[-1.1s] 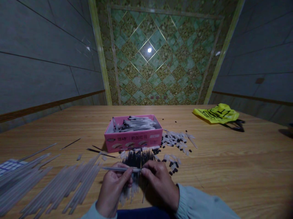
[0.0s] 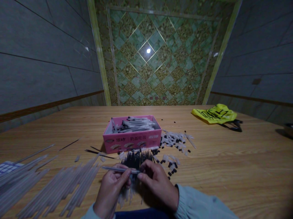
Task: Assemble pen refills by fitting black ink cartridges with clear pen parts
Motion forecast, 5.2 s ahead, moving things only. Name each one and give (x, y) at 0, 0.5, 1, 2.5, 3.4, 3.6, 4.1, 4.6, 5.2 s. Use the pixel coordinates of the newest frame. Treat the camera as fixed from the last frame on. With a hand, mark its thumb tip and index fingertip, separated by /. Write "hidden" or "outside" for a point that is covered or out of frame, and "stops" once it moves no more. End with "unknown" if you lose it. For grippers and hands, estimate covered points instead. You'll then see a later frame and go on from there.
clear pen barrel: (121, 170) (121, 169) (125, 167) (134, 168) (131, 165) (131, 165) (132, 166) (136, 167) (138, 170)
small pen end cap: hidden hidden hidden hidden hidden hidden (155, 148) (152, 151) (151, 159)
left hand: (132, 169)/(129, 170) (131, 168)/(128, 168) (127, 166)/(132, 161) (130, 168)/(135, 173) (129, 166)/(133, 170) (129, 167)/(133, 170) (129, 168)/(133, 172) (131, 168)/(136, 175) (132, 171)/(135, 182)
right hand: (139, 172)/(142, 176) (145, 162)/(150, 170) (163, 165)/(160, 163) (153, 153)/(151, 150) (161, 154)/(159, 152) (160, 161)/(163, 158) (156, 148)/(155, 142) (152, 151)/(153, 150) (148, 163)/(150, 160)

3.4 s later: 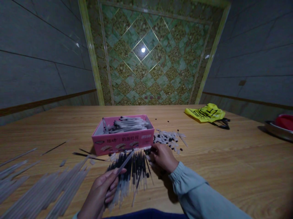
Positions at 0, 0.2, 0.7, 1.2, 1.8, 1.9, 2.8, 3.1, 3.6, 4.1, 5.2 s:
clear pen barrel: (121, 167) (121, 167) (123, 168) (126, 168) (128, 171) (128, 172) (128, 171) (130, 150) (134, 129) (130, 127) hidden
clear pen barrel: hidden hidden hidden hidden hidden hidden hidden hidden (91, 171) (104, 164) (113, 171)
small pen end cap: hidden hidden (147, 148) (143, 151) (143, 159) (143, 160) (143, 159) (147, 149) hidden hidden hidden
left hand: (119, 169)/(124, 172) (119, 169)/(123, 172) (119, 170)/(124, 174) (121, 170)/(127, 177) (122, 173)/(126, 184) (123, 173)/(126, 184) (121, 179)/(125, 174) (91, 167)/(87, 165) (86, 176)/(88, 177) (107, 166)/(109, 162) (109, 169)/(109, 166)
right hand: (153, 153)/(151, 152) (152, 161)/(155, 158) (148, 148)/(147, 142) (144, 151)/(145, 150) (139, 164)/(142, 160) (139, 164)/(142, 161) (140, 160)/(143, 161) (147, 147)/(149, 148) (147, 129)/(149, 129) (141, 129)/(142, 128) (145, 188)/(142, 181)

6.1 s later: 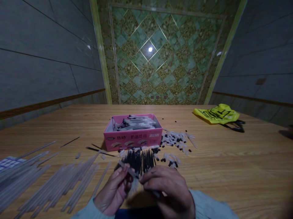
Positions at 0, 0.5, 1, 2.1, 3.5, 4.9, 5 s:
clear pen barrel: (128, 170) (121, 162) (122, 163) (126, 166) (125, 168) stops
small pen tip: hidden hidden hidden (147, 163) (144, 170) stops
left hand: (129, 170)/(128, 167) (118, 165)/(119, 162) (120, 165)/(120, 162) (127, 166)/(125, 166) (132, 167)/(127, 167) (133, 167)/(130, 167) (133, 167)/(130, 167)
right hand: (152, 191)/(143, 191) (161, 159)/(158, 158) (165, 157)/(165, 158) (149, 164)/(146, 163) (147, 174)/(145, 172) (145, 168)/(148, 180) (145, 168)/(147, 178)

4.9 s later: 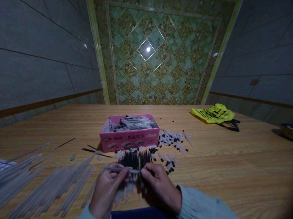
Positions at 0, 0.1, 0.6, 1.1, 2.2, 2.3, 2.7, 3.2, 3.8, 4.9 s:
clear pen barrel: (121, 170) (121, 170) (122, 170) (121, 170) (129, 166) (129, 166) (129, 166) (134, 168) (136, 170) (137, 173)
small pen end cap: hidden hidden hidden hidden hidden hidden hidden (151, 152) (149, 157) (148, 165)
left hand: (129, 168)/(126, 168) (130, 168)/(126, 168) (130, 168)/(125, 168) (129, 168)/(124, 168) (129, 168)/(132, 166) (129, 168)/(132, 167) (129, 168)/(132, 166) (135, 171)/(136, 170) (136, 173)/(138, 174) (136, 176)/(136, 187)
right hand: (142, 169)/(144, 181) (142, 169)/(144, 179) (142, 169)/(143, 182) (140, 174)/(143, 177) (160, 153)/(159, 150) (159, 152)/(158, 149) (159, 156)/(158, 156) (153, 153)/(154, 151) (149, 159)/(149, 155) (149, 164)/(147, 168)

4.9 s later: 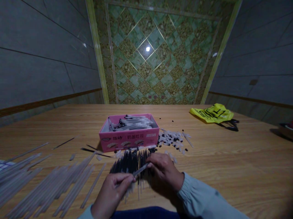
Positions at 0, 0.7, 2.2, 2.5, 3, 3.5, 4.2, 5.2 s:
clear pen barrel: (136, 173) (133, 161) hidden hidden hidden hidden hidden hidden
clear pen barrel: hidden hidden (122, 165) (120, 165) (120, 165) (116, 165) stops
small pen end cap: (148, 165) (151, 157) hidden hidden hidden hidden hidden hidden
left hand: (135, 175)/(136, 187) (113, 162)/(118, 159) (130, 168)/(126, 166) (124, 163)/(122, 164) stops
right hand: (148, 164)/(146, 167) (151, 152)/(155, 163) (171, 159)/(169, 158) (171, 156)/(170, 155) (163, 156)/(166, 157) (140, 173)/(140, 168) (140, 177)/(144, 171) (159, 153)/(158, 152)

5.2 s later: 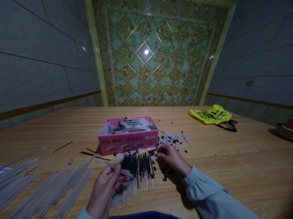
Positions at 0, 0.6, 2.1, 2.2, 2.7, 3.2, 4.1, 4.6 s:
black ink cartridge: hidden hidden hidden hidden (152, 162) (147, 200) hidden hidden
left hand: (124, 165)/(121, 168) (124, 165)/(122, 169) (124, 167)/(120, 168) (124, 167)/(121, 167) (124, 167)/(121, 167) (119, 170)/(117, 167) (111, 169)/(110, 165) (115, 170)/(115, 166)
right hand: (159, 155)/(158, 154) (157, 161)/(153, 161) (158, 165)/(159, 166) (156, 164)/(159, 167) (159, 165)/(160, 166) (143, 194)/(148, 194) (150, 151)/(152, 155) (150, 171)/(146, 172)

